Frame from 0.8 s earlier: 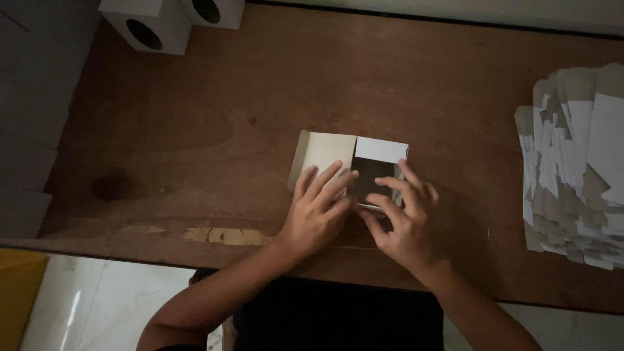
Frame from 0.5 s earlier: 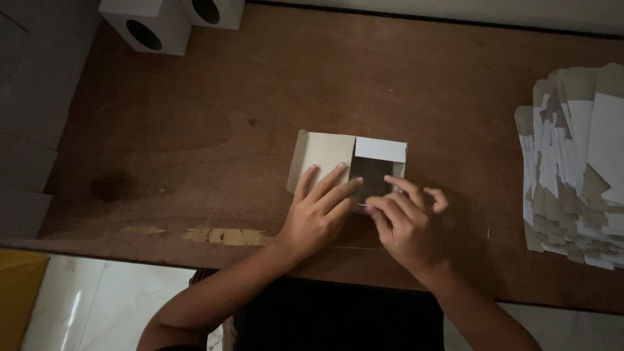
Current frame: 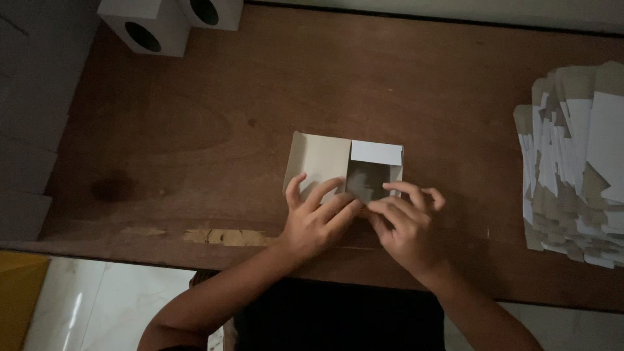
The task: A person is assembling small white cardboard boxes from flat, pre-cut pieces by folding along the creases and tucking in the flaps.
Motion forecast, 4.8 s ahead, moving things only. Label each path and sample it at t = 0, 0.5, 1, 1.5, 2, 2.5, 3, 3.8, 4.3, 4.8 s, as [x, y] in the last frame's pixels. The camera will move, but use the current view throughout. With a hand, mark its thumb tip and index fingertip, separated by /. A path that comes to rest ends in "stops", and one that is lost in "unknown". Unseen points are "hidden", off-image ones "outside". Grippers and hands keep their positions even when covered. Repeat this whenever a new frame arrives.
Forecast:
left hand: [357, 207]/[359, 206] [354, 208]/[358, 206] [350, 210]/[358, 204] [350, 210]/[359, 206] [345, 207]/[355, 202] [343, 205]/[354, 199] [335, 186]/[340, 197] [349, 202]/[349, 209] [354, 210]/[354, 219] [357, 210]/[364, 205]
right hand: [368, 210]/[368, 209] [366, 210]/[369, 212] [366, 210]/[368, 208] [367, 210]/[371, 213] [368, 208]/[372, 210] [367, 209]/[373, 207] [371, 204]/[383, 208] [363, 212]/[374, 218] [357, 216]/[373, 214] [363, 219]/[381, 203]

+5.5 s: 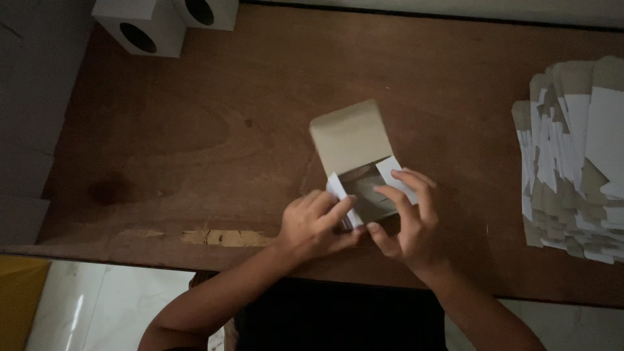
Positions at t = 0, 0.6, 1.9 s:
open white cardboard box: [371, 191] [356, 174] [358, 175]
left hand: [361, 233]/[356, 198] [346, 218]/[351, 186] [340, 203]/[343, 207]
right hand: [369, 224]/[376, 193] [383, 212]/[371, 196] [363, 207]/[365, 205]

